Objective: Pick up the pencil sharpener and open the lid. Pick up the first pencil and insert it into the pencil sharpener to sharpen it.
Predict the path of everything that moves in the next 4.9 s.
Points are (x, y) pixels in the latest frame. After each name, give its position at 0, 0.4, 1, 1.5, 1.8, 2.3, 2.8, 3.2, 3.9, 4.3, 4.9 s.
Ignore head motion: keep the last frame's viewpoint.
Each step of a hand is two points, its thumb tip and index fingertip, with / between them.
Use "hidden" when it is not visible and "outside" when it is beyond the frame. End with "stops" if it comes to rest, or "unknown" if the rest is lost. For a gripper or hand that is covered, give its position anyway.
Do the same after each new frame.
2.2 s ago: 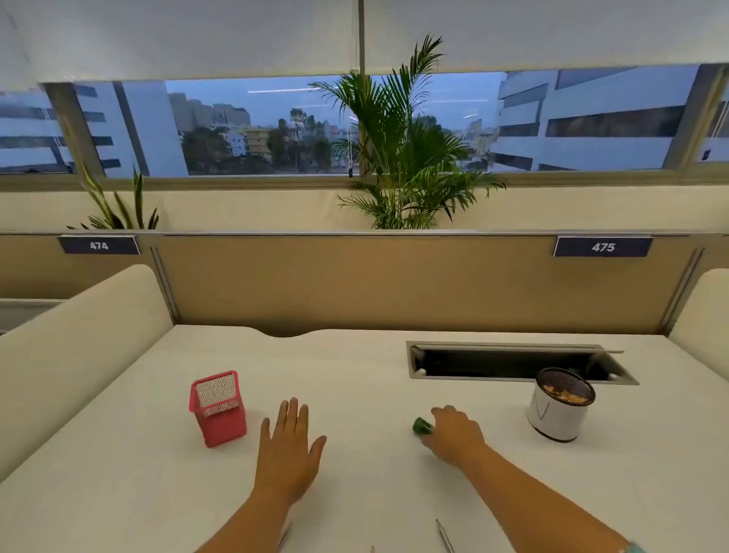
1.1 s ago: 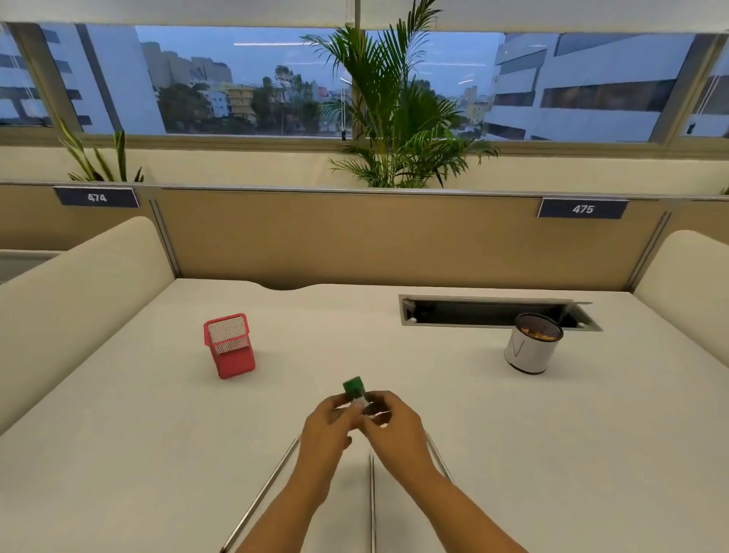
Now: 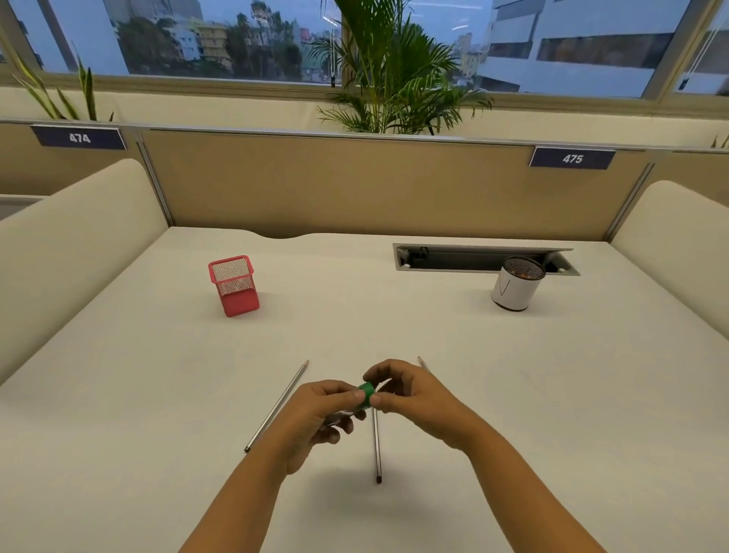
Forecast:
green and clear pencil sharpener: (358, 400) (355, 388) (340, 372) (335, 376) (336, 373) (330, 368) (337, 363) (348, 351) (349, 343) (340, 338) (338, 337)
silver and black pencil: (423, 363) (423, 363) (423, 363) (439, 387) (413, 373) (398, 394) (399, 397) (388, 404) (391, 399) (391, 374) (373, 372)
left hand: (365, 394)/(370, 401) (358, 387)/(362, 389) (350, 360)/(359, 369) (341, 362)/(347, 374) (343, 360)/(348, 372) (342, 357)/(343, 369) (352, 358)/(349, 367) (360, 353)/(363, 357) (361, 344)/(365, 348) (354, 336)/(356, 342) (351, 338)/(353, 343)
right hand: (367, 395)/(362, 380) (361, 390)/(371, 386) (349, 392)/(356, 387) (445, 387)/(447, 387) (415, 371)/(411, 374) (390, 384)/(390, 383) (384, 384)/(385, 382) (383, 394)/(373, 408) (386, 388)/(377, 401) (382, 370)/(389, 379) (372, 367)/(376, 377)

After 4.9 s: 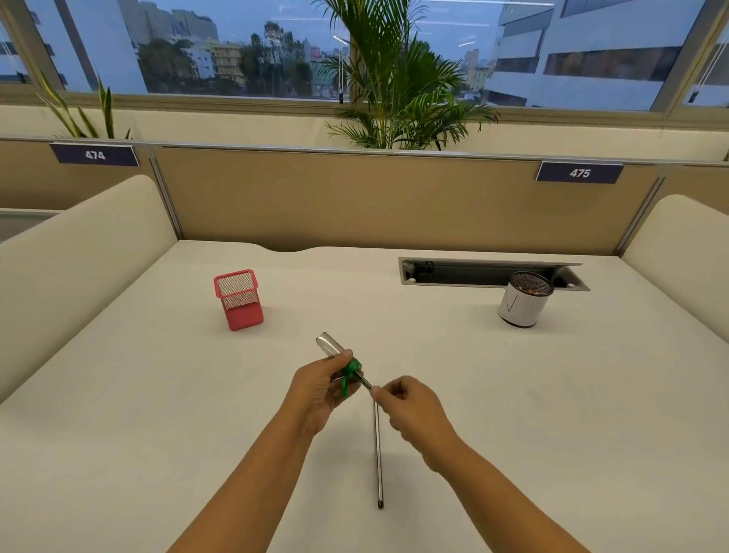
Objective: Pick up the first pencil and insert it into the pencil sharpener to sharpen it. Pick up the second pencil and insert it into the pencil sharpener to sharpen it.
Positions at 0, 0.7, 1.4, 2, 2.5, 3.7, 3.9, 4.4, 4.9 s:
green and clear pencil sharpener: (341, 355) (343, 357) (348, 356) (349, 356) (345, 358) (321, 374) (320, 379) (319, 380) (326, 381)
silver and black pencil: (375, 392) (384, 412) (391, 416) (394, 410) (386, 393) (457, 392) (466, 397) (464, 405) (470, 416)
left hand: (354, 356)/(356, 361) (355, 359)/(359, 363) (359, 360)/(363, 363) (361, 358)/(364, 363) (361, 358)/(360, 364) (334, 371)/(334, 376) (333, 378)/(334, 383) (333, 379)/(333, 385) (340, 379)/(339, 384)
right hand: (375, 387)/(378, 397) (373, 396)/(364, 409) (375, 399)/(375, 408) (376, 392)/(380, 404) (374, 392)/(382, 393) (457, 389)/(453, 396) (470, 395)/(466, 399) (465, 399)/(465, 401) (367, 437)/(381, 414)

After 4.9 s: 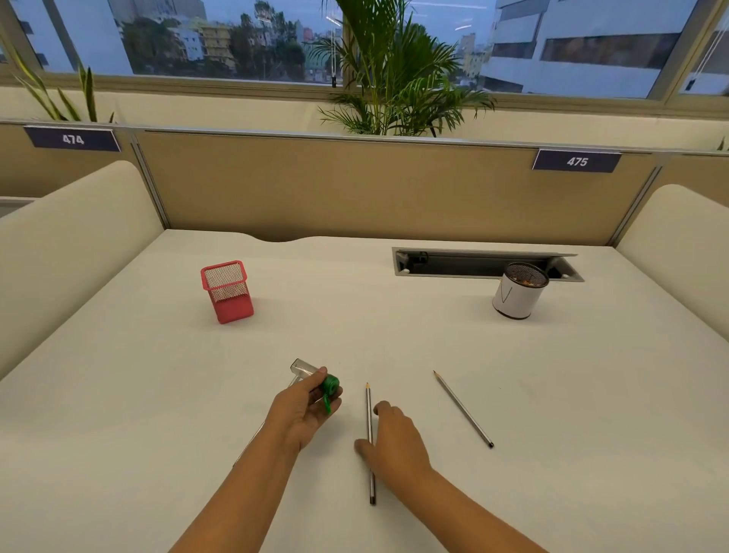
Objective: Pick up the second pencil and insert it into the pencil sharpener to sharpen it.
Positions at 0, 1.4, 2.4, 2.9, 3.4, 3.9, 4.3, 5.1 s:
green and clear pencil sharpener: (317, 376) (311, 371) (293, 364) (293, 370) (283, 363) (296, 361) (312, 358) (300, 364)
silver and black pencil: (370, 442) (367, 411) (330, 411) (308, 457) (330, 408) (350, 406) (352, 430) (340, 426)
left hand: (330, 374)/(330, 379) (328, 369)/(324, 376) (310, 366)/(306, 373) (303, 376)/(306, 381) (302, 363)/(299, 369) (311, 360)/(311, 366) (321, 362)/(326, 366) (311, 367)/(313, 372)
right hand: (359, 432)/(373, 409) (363, 402)/(363, 397) (327, 407)/(334, 407) (300, 427)/(292, 436) (327, 409)/(332, 414) (361, 405)/(347, 390) (349, 424)/(331, 421) (346, 424)/(328, 406)

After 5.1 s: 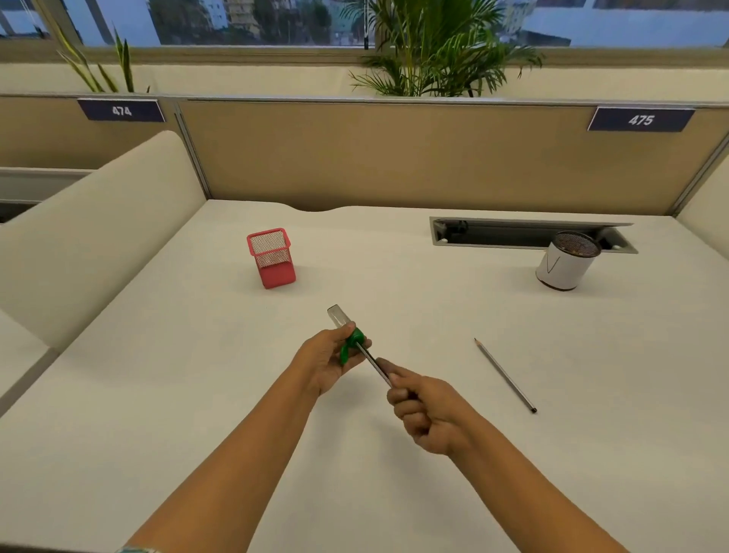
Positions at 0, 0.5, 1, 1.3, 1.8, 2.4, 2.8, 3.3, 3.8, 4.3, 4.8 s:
green and clear pencil sharpener: (346, 326) (344, 315) (349, 318) (355, 309) (348, 315) (359, 310) (349, 321) (352, 323) (348, 326) (352, 324) (334, 316)
silver and black pencil: (390, 382) (385, 357) (384, 370) (388, 376) (392, 359) (389, 382) (394, 369) (392, 383) (391, 374) (385, 378) (395, 388)
left hand: (357, 329)/(358, 334) (359, 318)/(353, 323) (360, 319)/(356, 324) (366, 314)/(365, 318) (364, 315)/(359, 319) (368, 319)/(367, 320) (365, 324)/(361, 328) (365, 329)/(364, 330) (364, 328)/(362, 332) (364, 331)/(362, 333) (345, 318)/(347, 321)
right hand: (393, 382)/(376, 364) (388, 386)/(376, 357) (387, 364)/(375, 353) (386, 367)/(378, 355) (389, 372)/(387, 361) (382, 366)/(379, 373) (385, 370)/(390, 366) (385, 374)/(385, 381) (380, 384)/(386, 376) (380, 378)/(379, 377) (388, 378)/(384, 379)

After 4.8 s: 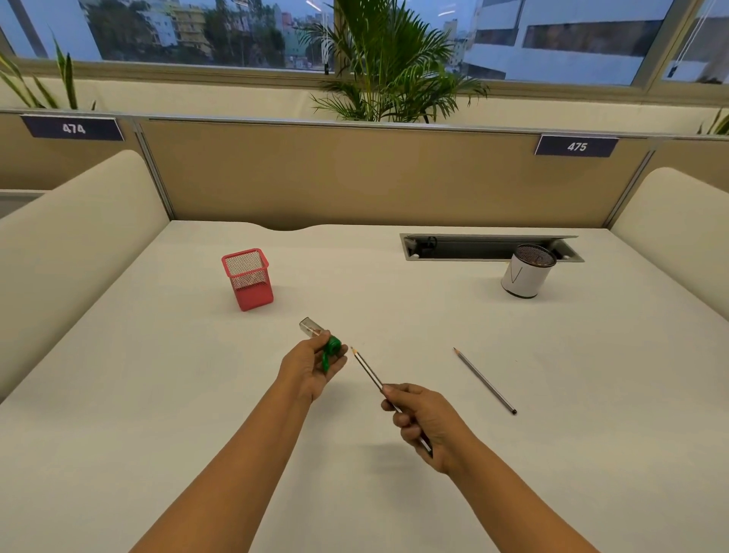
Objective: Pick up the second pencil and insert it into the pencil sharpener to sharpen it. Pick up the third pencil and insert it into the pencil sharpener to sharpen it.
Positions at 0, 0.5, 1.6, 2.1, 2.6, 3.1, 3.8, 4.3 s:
green and clear pencil sharpener: (321, 335) (310, 342) (283, 354) (279, 355) (262, 360) (271, 361) (297, 359) (308, 360)
silver and black pencil: (392, 401) (409, 384) (411, 389) (412, 388) (413, 394) stops
silver and black pencil: hidden hidden (303, 398) (303, 398) (307, 397) (353, 396) (345, 402) (352, 403)
left hand: (333, 337)/(334, 339) (324, 342)/(322, 343) (298, 355)/(296, 357) (294, 355)/(292, 358) (278, 360)/(276, 363) (286, 362)/(283, 365) (311, 358)/(310, 360) (320, 361)/(318, 365)
right hand: (382, 392)/(379, 394) (404, 383)/(403, 384) (409, 386)/(414, 388) (402, 375)/(410, 369) (301, 402)/(305, 393) (365, 396)/(358, 386) (345, 398)/(334, 385) (332, 395)/(337, 372)

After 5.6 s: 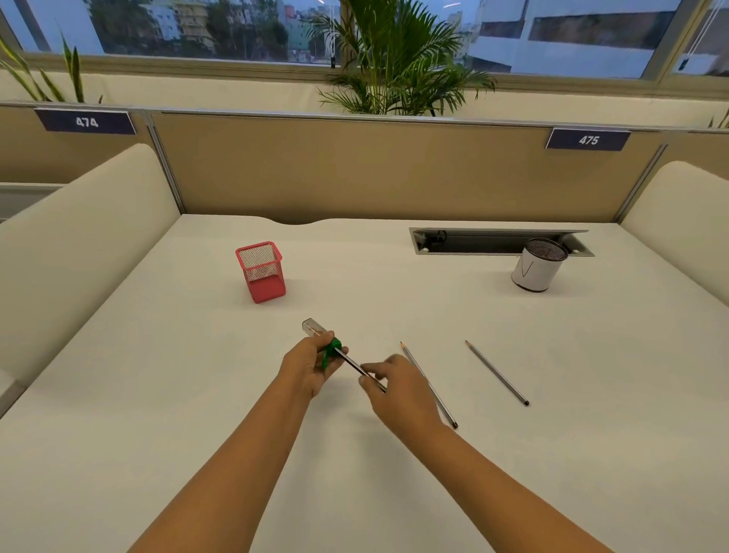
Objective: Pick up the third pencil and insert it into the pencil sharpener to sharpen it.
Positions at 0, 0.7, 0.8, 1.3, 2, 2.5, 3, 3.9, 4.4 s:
silver and black pencil: (377, 383) (366, 387) (365, 384) (366, 378) (359, 366) (361, 383) (357, 368) (355, 361) (350, 370)
right hand: (365, 370)/(362, 362) (358, 378)/(354, 382) (357, 373)/(353, 379) (360, 372)/(357, 374) (366, 408)/(366, 394) (349, 369)/(334, 375) (356, 366)/(352, 384) (349, 360)/(361, 382) (338, 360)/(350, 359)

